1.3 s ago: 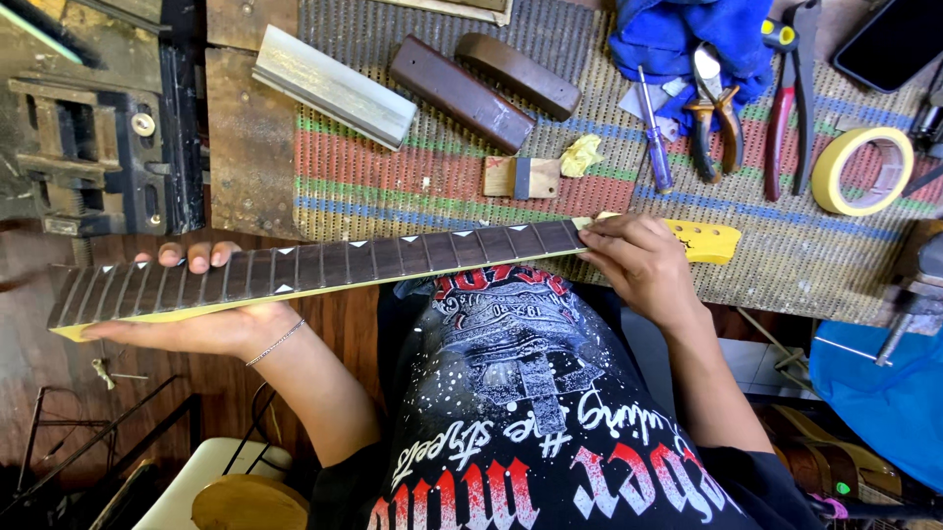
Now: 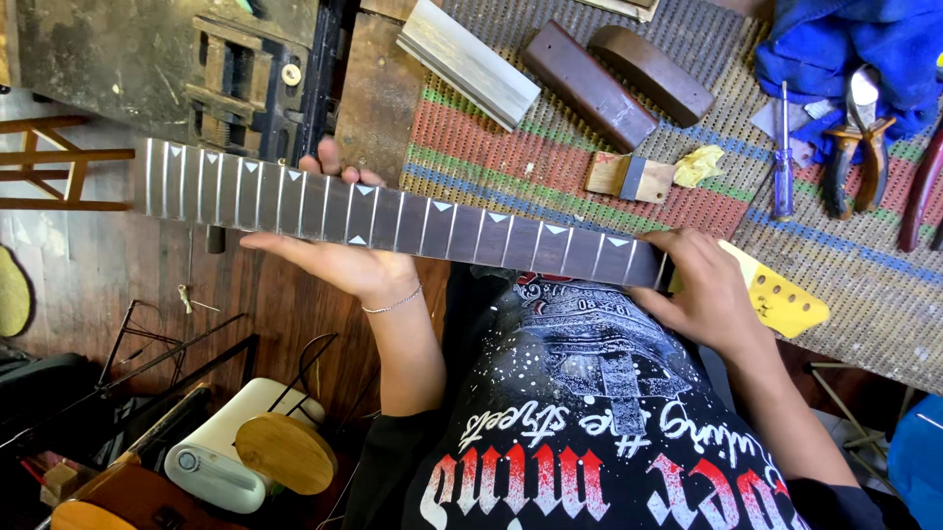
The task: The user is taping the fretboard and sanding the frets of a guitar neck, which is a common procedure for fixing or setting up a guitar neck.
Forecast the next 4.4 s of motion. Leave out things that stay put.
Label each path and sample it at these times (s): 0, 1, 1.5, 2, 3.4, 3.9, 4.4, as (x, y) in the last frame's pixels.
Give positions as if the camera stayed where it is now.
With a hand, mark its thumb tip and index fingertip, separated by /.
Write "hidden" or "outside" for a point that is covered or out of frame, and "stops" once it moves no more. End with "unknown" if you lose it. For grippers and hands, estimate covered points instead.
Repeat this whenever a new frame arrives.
guitar neck with dark fretboard and yellow headstock: (442, 231) (355, 230) (406, 222) (408, 224) (422, 265) (390, 266) (378, 272)
left hand: (251, 237)/(305, 159) (228, 238)/(298, 187) (244, 226)/(307, 162) (254, 223)/(311, 168) (280, 232)/(273, 241) (253, 242)/(254, 248) (231, 220)/(245, 266)
right hand: (630, 283)/(643, 240) (617, 320)/(622, 275) (602, 320)/(608, 252) (616, 313)/(625, 254) (681, 351)/(645, 290) (601, 352)/(573, 305) (575, 329)/(590, 329)

